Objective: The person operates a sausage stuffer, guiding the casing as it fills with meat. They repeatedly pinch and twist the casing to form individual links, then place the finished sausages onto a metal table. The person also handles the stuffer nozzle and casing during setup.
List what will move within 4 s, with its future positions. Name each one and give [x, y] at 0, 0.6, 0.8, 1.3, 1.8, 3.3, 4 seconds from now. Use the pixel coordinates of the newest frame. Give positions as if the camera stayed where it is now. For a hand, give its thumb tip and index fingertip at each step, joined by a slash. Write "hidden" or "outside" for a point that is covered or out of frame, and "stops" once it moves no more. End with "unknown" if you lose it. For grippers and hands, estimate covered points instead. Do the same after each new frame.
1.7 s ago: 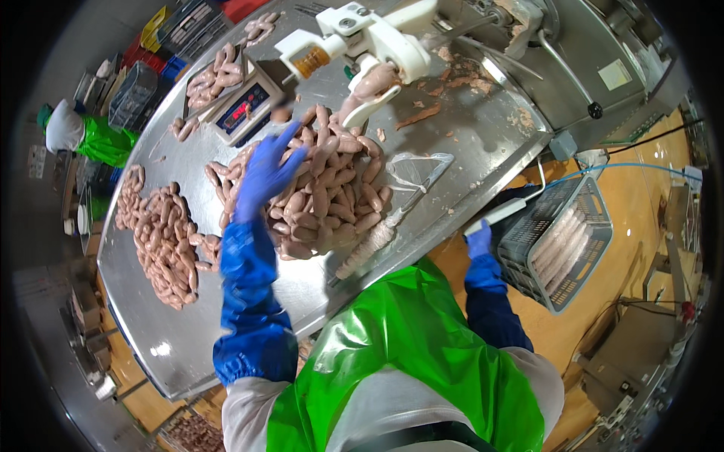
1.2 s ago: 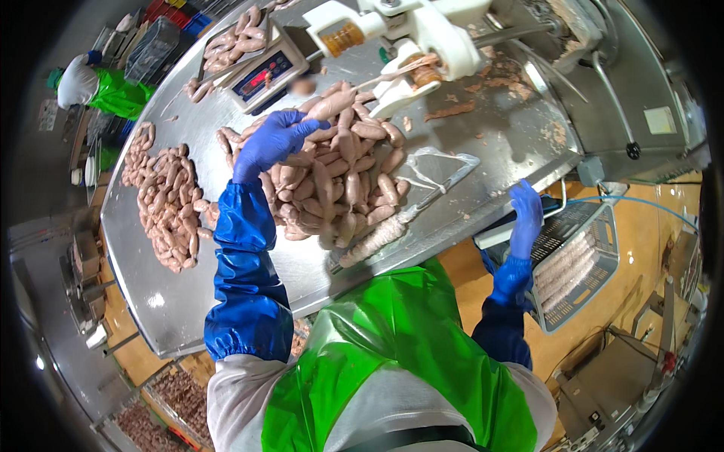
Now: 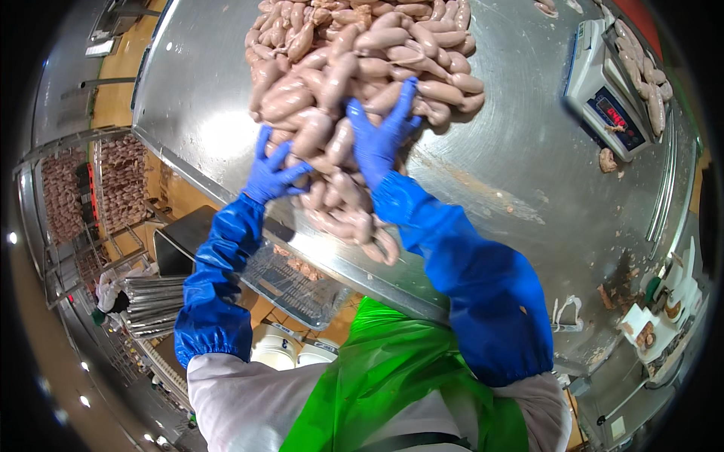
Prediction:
heap of linked sausages: [356, 107] [304, 84] stops
bunched sausage casing: [495, 317] [495, 317] [495, 317] [489, 312] [445, 265] [402, 239] [443, 251]
metal casing tube: [541, 339] [541, 339] [541, 339] [537, 324] [505, 303] [474, 253] [507, 282]
left hand: [309, 186]/[312, 166] [324, 211]/[307, 191] [439, 289]/[449, 273] [528, 319]/[538, 308] [488, 282]/[488, 277] [383, 263]/[380, 233] [414, 256]/[419, 238]
right hand: [348, 107]/[412, 85] [471, 247]/[464, 230] [577, 328]/[580, 320] [535, 311]/[541, 304] [573, 324]/[565, 324] [607, 288]/[614, 286] [610, 320]/[624, 323]

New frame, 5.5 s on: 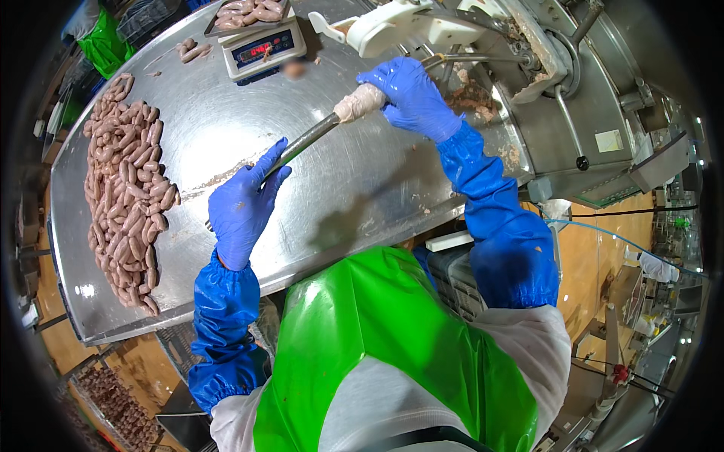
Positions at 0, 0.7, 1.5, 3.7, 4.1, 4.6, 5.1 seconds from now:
bunched sausage casing: [361, 102] [366, 99] [389, 86] [506, 60] [506, 60] [511, 59] [503, 59]
metal casing tube: [311, 136] [314, 138] [309, 121] [351, 71] hidden hidden hidden
left hand: [286, 170]/[281, 141] [290, 172]/[285, 144] [276, 153]/[281, 120] [406, 93]/[407, 80] [474, 58]/[461, 53] [418, 65]/[408, 62] [381, 72]/[371, 80]
right hand: [385, 99]/[364, 80] [387, 96]/[367, 76] [416, 68]/[418, 64] [439, 199]/[443, 197] [436, 194]/[439, 198] [504, 76]/[497, 73] [509, 55]/[501, 53]

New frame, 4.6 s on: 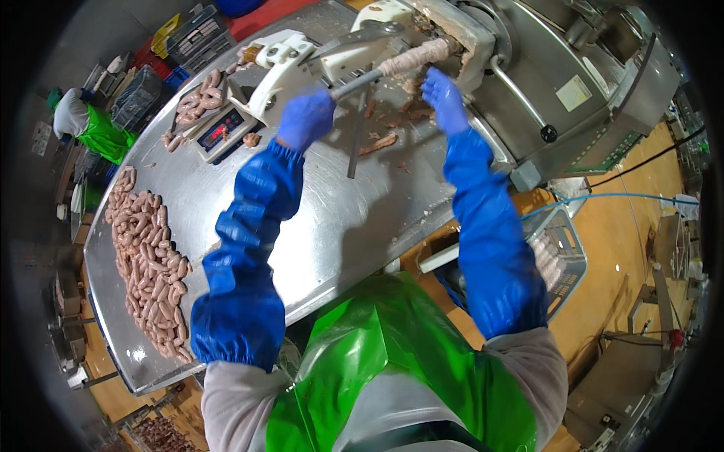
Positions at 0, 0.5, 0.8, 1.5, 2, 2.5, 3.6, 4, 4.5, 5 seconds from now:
bunched sausage casing: [414, 56] [403, 63] [386, 70] stops
white plastic linking attachment: [283, 73] [283, 73] [283, 73] [283, 73] [313, 77] stops
string of sausage links: hidden hidden hidden hidden hidden [324, 106] [272, 226] [277, 231] [270, 238] [281, 233]
thin metal swing rod: [358, 138] [358, 138] [358, 138] [400, 119] [449, 89] stops
left hand: [334, 105]/[326, 105] [302, 127]/[300, 136] [301, 133]/[301, 141] [327, 206]/[323, 192] [331, 108]/[326, 97] [321, 113]/[320, 102] [268, 159]/[276, 147] [274, 195]/[282, 187] [280, 174]/[291, 171] [287, 146]/[296, 131]
right hand: [433, 74]/[426, 74] [430, 49]/[420, 51] [425, 50]/[412, 53] [402, 165]/[400, 157] [488, 213]/[490, 215] [449, 225]/[446, 216] [275, 187]/[269, 191] [297, 167]/[293, 157] [277, 222]/[273, 212] [268, 226]/[262, 228]

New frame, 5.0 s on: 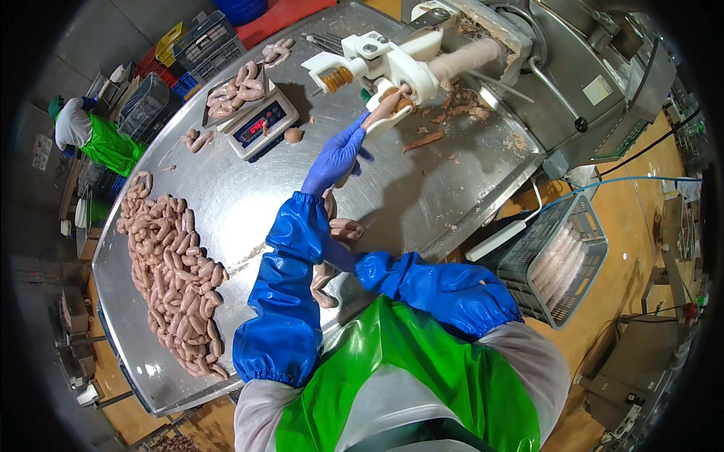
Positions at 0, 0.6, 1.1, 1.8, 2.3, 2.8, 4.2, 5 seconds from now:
string of sausage links: [339, 228] [334, 221] [325, 227] [327, 232] [326, 225] [330, 228] [353, 220] [322, 226]
left hand: [356, 134]/[359, 120] [349, 141]/[357, 126] [321, 158]/[318, 146] [332, 141]/[335, 130] [315, 182]/[316, 180] [320, 193]/[328, 180] [381, 113]/[381, 92] [312, 197]/[309, 198]
right hand: [316, 225]/[309, 227] [306, 218]/[296, 221] [337, 160]/[326, 167] [313, 198]/[307, 192] [341, 158]/[329, 163] [355, 155]/[343, 152] [485, 77]/[474, 75] [354, 154]/[344, 147]

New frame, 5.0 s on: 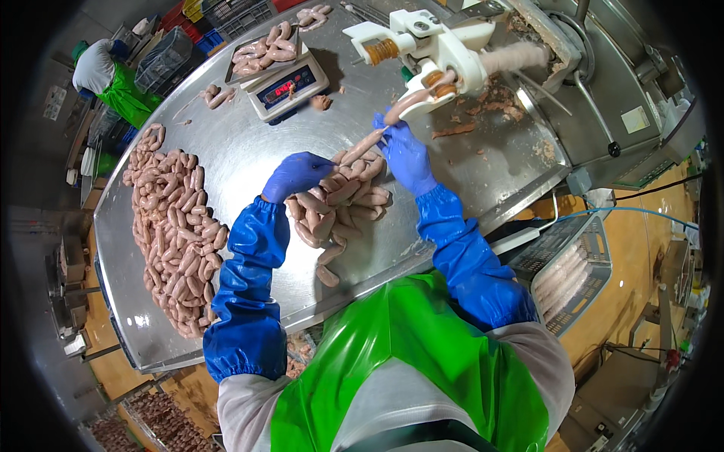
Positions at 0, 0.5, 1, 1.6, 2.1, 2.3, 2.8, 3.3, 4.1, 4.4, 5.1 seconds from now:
string of sausage links: [339, 201] [341, 206] [343, 208] [340, 210] [338, 215] [336, 202] [341, 201] [342, 200] [372, 199] [362, 196] [357, 194]
left hand: [333, 170]/[330, 170] [362, 159]/[349, 162] [370, 151]/[371, 141] [351, 161]/[351, 157] [367, 148]/[371, 137] [344, 147]/[336, 140] [326, 177]/[321, 172] [348, 152]/[352, 138] [425, 94]/[435, 72] [394, 111]/[402, 95] [385, 119]/[390, 104]
right hand: [386, 131]/[375, 122] [380, 149]/[369, 136] [371, 159]/[364, 147] [374, 161]/[363, 149] [360, 174]/[348, 163] [356, 148]/[349, 143] [384, 130]/[373, 121] [452, 127]/[444, 117] [532, 64]/[522, 61] [532, 63]/[523, 59] [460, 126]/[454, 113]

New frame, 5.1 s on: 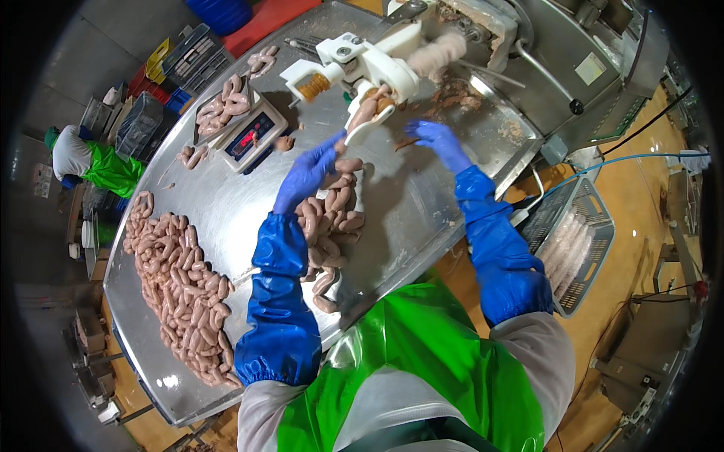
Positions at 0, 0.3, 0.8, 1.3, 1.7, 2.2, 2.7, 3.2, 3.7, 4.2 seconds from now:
string of sausage links: [329, 224] [317, 232] [315, 235] [314, 232] [315, 235] [315, 238] [329, 224] [330, 223] [313, 223] [287, 211]
left hand: [337, 148]/[340, 132] [320, 151]/[322, 131] [303, 171]/[299, 150] [283, 187]/[283, 170] [306, 186]/[309, 172] [318, 178]/[319, 170] [336, 148]/[335, 133] [342, 138]/[338, 127] [248, 243]/[249, 241] [374, 118]/[368, 85]
right hand: [416, 132]/[407, 121] [318, 184]/[308, 189] [310, 187]/[298, 189] [326, 158]/[312, 160] [330, 175]/[318, 170] [320, 193]/[311, 183] [311, 210]/[303, 201] [322, 207]/[316, 197] [456, 56]/[448, 58] [472, 49]/[461, 49]

